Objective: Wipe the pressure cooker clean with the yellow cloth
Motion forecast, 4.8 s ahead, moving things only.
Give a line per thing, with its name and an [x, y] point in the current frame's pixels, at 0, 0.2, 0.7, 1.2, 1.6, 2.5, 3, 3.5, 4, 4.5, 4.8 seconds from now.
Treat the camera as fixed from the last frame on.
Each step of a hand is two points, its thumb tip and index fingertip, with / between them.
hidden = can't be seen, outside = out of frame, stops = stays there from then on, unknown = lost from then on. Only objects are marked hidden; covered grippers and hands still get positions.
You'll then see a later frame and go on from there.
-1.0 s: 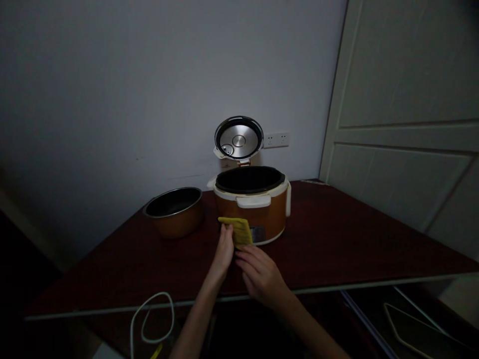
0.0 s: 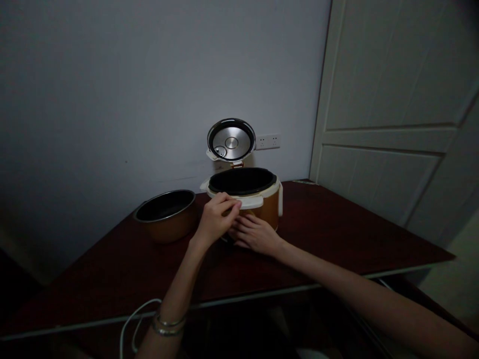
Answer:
yellow cloth with dark backing: [256, 217] [265, 211] [266, 211] [266, 211] [267, 211] [268, 218] [268, 222] [270, 211] [275, 205] [274, 193] [276, 192]
right hand: [235, 243]/[226, 231] [262, 233]/[253, 219] [241, 240]/[233, 230] [216, 223]/[210, 223] [266, 235]/[255, 227] unknown

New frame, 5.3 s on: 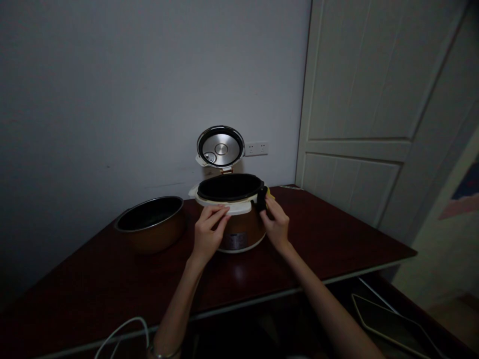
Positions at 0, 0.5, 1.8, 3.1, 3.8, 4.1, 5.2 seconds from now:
yellow cloth with dark backing: [265, 197] [264, 196] [269, 200] [266, 210] [264, 210] [285, 192] [281, 192]
right hand: [263, 210]/[261, 198] [262, 210]/[258, 198] [267, 206]/[266, 193] [266, 221]/[254, 204] [264, 223]/[253, 206] [280, 190]/[279, 188] [279, 196]/[275, 188]

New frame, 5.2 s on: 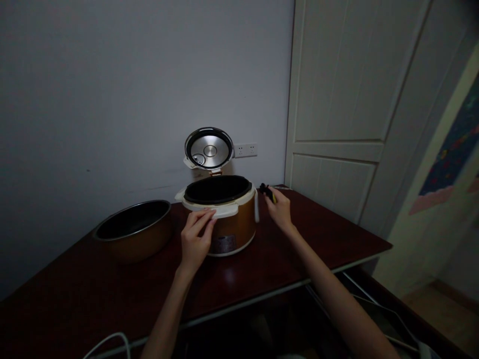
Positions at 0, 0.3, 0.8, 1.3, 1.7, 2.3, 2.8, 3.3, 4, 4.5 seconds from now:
yellow cloth with dark backing: [268, 193] [260, 196] [259, 208] [263, 219] [261, 227] [267, 210] [269, 224] [240, 259] [252, 256] [256, 259]
left hand: [213, 220]/[217, 211] [213, 221]/[217, 212] [213, 220]/[217, 212] [214, 220]/[217, 212] [213, 220]/[217, 211] [213, 220]/[217, 211] [214, 221]/[216, 212] [197, 263]/[201, 259] [246, 283]/[250, 254] [235, 277]/[236, 268]
right hand: [266, 197]/[262, 190] [266, 205]/[254, 196] [265, 217]/[253, 207] [260, 204]/[262, 206] [260, 212]/[262, 216] [266, 222]/[255, 208] [265, 227]/[263, 219] [244, 248]/[244, 239] [254, 247]/[259, 243] [262, 249]/[267, 237]

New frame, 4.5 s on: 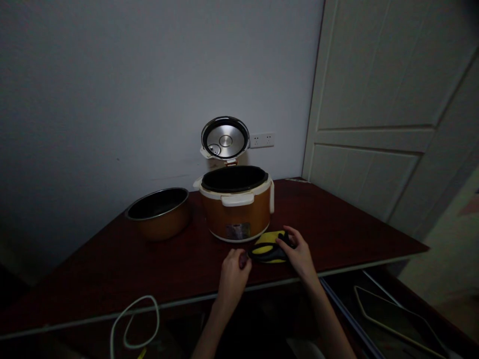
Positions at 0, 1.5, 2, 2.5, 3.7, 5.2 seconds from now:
yellow cloth with dark backing: [269, 247] [255, 255] [254, 245] [225, 255] [192, 203] [189, 207]
left hand: [249, 261]/[250, 254] [242, 254]/[247, 245] [247, 242]/[254, 233] [217, 255]/[225, 243] [193, 185]/[195, 190] [180, 197]/[185, 200]
right hand: [277, 238]/[282, 228] [264, 243]/[266, 241] [263, 235]/[263, 232] [236, 245]/[237, 243] [266, 199]/[269, 191] [269, 198]/[269, 191]

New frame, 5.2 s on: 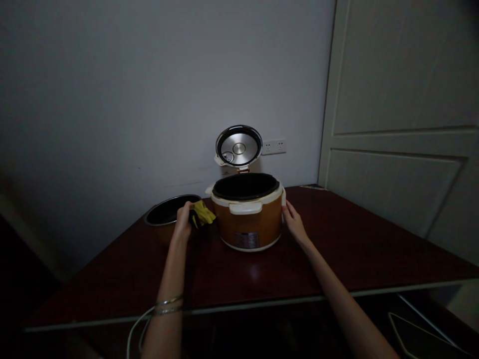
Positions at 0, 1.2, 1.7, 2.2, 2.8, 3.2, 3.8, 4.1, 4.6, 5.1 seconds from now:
yellow cloth with dark backing: [202, 213] hidden [221, 212] [222, 212] [223, 206] [231, 200] [241, 209] [248, 208] [251, 206] [245, 210]

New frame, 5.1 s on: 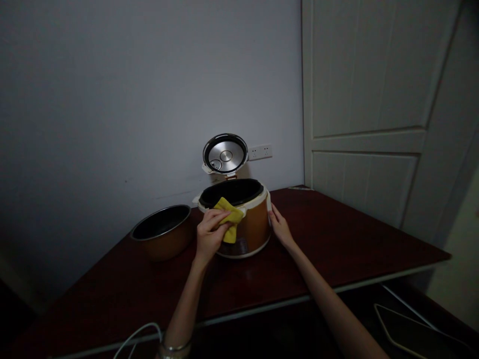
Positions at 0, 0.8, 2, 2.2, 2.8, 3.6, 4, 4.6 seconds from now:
yellow cloth with dark backing: [230, 216] [207, 248] [268, 205] [257, 213] [260, 214] [251, 244] [217, 267] [182, 248]
left hand: [231, 220]/[233, 214] [205, 239]/[203, 234] [225, 265]/[213, 245] [227, 266]/[214, 245] [228, 270]/[213, 245] [218, 262]/[211, 246] [219, 279]/[218, 260] [176, 244]/[177, 243]
right hand: [270, 211]/[270, 203] [272, 223]/[267, 217] [265, 207]/[262, 201] [256, 214]/[251, 208] [256, 214]/[252, 209] [248, 243]/[245, 234] [224, 262]/[213, 251] [265, 239]/[261, 231]

